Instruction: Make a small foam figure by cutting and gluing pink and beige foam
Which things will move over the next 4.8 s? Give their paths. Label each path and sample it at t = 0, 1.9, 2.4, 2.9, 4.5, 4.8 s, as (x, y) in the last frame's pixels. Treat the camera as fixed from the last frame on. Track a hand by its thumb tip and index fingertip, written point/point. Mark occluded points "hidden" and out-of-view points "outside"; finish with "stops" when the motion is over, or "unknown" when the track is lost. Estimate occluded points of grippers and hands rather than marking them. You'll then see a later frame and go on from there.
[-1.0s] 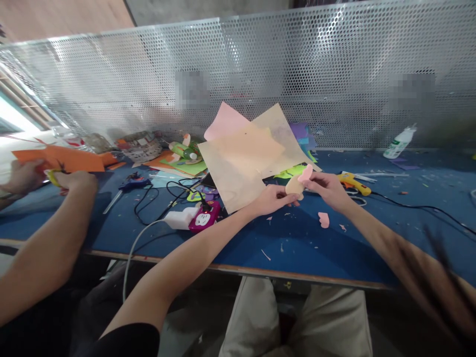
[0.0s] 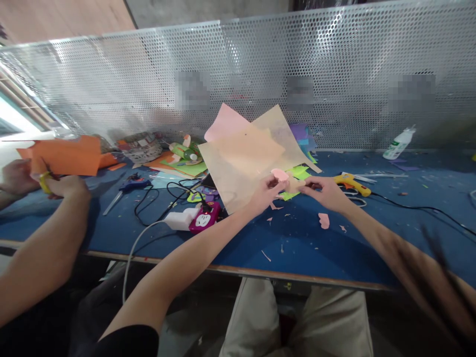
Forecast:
beige and pink foam figure: (289, 182) (292, 203) (289, 202) stops
yellow hot glue gun: (351, 182) (340, 172) (330, 179) (320, 187) stops
left hand: (289, 182)/(288, 184) (295, 198)/(296, 205) unknown
right hand: (300, 189)/(305, 194) (328, 184)/(326, 174) unknown

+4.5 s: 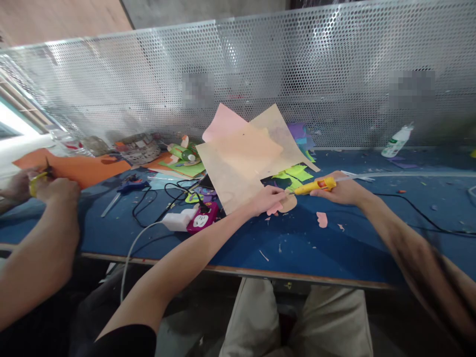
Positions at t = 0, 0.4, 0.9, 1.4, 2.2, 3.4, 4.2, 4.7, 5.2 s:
beige and pink foam figure: (286, 203) (285, 202) (285, 199) (285, 196) (286, 196) (287, 205) (288, 206) (294, 190) (292, 181)
small pink foam piece: (322, 219) (322, 219) (322, 219) (322, 219) (319, 215) (298, 200) (297, 198) (307, 187) (308, 179)
yellow hot glue gun: (318, 185) (320, 186) (321, 185) (338, 173) (342, 180) stops
left hand: (290, 195)/(289, 201) (286, 194)/(287, 201) (286, 192)/(288, 199) (284, 191)/(284, 198) (284, 192)/(285, 198) (288, 199)/(291, 203) (290, 200)/(289, 208) (285, 180)/(289, 184) (286, 182)/(286, 182)
right hand: (310, 194)/(318, 195) (312, 194)/(329, 197) (312, 194)/(325, 198) (336, 166)/(346, 181) (319, 219)/(320, 214) (300, 203)/(301, 199) (297, 201)/(298, 195) (301, 188)/(306, 192) (300, 187)/(300, 181)

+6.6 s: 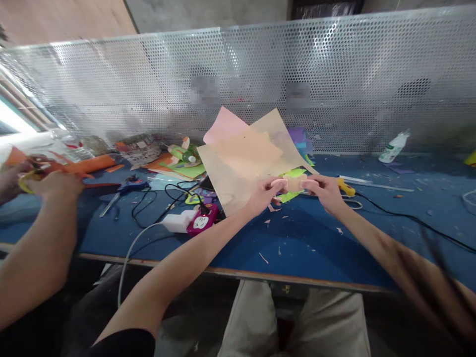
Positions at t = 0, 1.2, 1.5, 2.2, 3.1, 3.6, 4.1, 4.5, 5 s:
beige and pink foam figure: (294, 184) (296, 174) (298, 175) (292, 179) (292, 176) (295, 176) (295, 178) (294, 182) (293, 185)
left hand: (285, 183)/(288, 181) (291, 201)/(297, 174) (294, 203)/(297, 204) (282, 180)/(283, 182) (279, 177)/(285, 178) (282, 180)/(287, 186) (281, 180)/(282, 192) (285, 184)/(284, 184) (285, 189)/(286, 186)
right hand: (303, 184)/(304, 187) (304, 181)/(302, 187) (310, 177)/(309, 181) (306, 180)/(304, 178) (300, 184)/(301, 188) (297, 183)/(296, 193) (297, 184)/(297, 194) (296, 189)/(295, 185) (309, 186)/(303, 184)

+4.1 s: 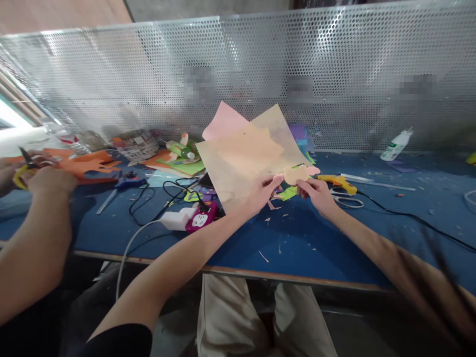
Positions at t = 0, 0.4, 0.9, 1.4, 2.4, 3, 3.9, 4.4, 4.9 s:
beige and pink foam figure: (296, 176) (295, 180) (294, 183) (292, 186) (288, 173) (293, 177) (293, 184) (292, 181) (289, 185)
yellow hot glue gun: (339, 182) (339, 182) (339, 182) (339, 182) (334, 180) (357, 166) (351, 172) stops
left hand: (282, 177)/(283, 189) (286, 182)/(285, 181) (286, 186)/(287, 184) (288, 187)/(289, 186) (282, 176)/(277, 183) (284, 179)/(277, 185) unknown
right hand: (298, 182)/(298, 192) (297, 187)/(296, 183) (311, 184)/(305, 182) (305, 189)/(302, 186) (330, 178)/(336, 178) (356, 173)/(364, 174) (302, 184)/(302, 189) (301, 183)/(303, 189) (303, 183)/(302, 185)

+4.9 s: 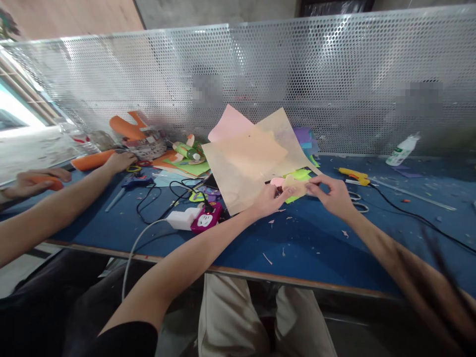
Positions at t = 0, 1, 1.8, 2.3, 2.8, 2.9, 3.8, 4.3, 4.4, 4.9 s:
beige and pink foam figure: (294, 187) (282, 184) (279, 176) (277, 174) (277, 175) (277, 175) (280, 179) (269, 173) (270, 173) (285, 182)
metal scissors: (357, 202) (357, 202) (329, 200) (339, 167) (321, 185) (313, 192) (309, 194) (312, 183) (318, 179) (312, 183)
left hand: (294, 189)/(290, 194) (292, 187)/(293, 182) (286, 180)/(284, 185) (281, 175)/(283, 181) (285, 178)/(283, 181) (287, 180)/(284, 184) (289, 182)/(288, 186) (276, 173)/(275, 178) (276, 173)/(274, 178) (292, 188)/(294, 189)
right hand: (308, 186)/(306, 188) (337, 186)/(340, 187) (329, 202)/(331, 202) (331, 182)/(337, 181) unknown

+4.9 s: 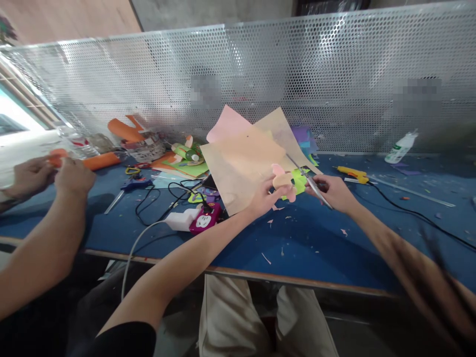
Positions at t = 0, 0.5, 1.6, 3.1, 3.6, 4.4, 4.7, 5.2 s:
beige and pink foam figure: (283, 181) (280, 178) (264, 169) (278, 199) (277, 201) stops
metal scissors: (309, 181) (309, 178) (327, 167) (300, 191) stops
left hand: (290, 187)/(292, 189) (286, 184)/(289, 185) (271, 171)/(272, 173) (285, 178)/(284, 185) (284, 177)/(282, 184) (285, 178)/(285, 186) stops
right hand: (304, 191)/(311, 190) (306, 188)/(313, 187) (324, 176)/(338, 165) (298, 198)/(305, 203) stops

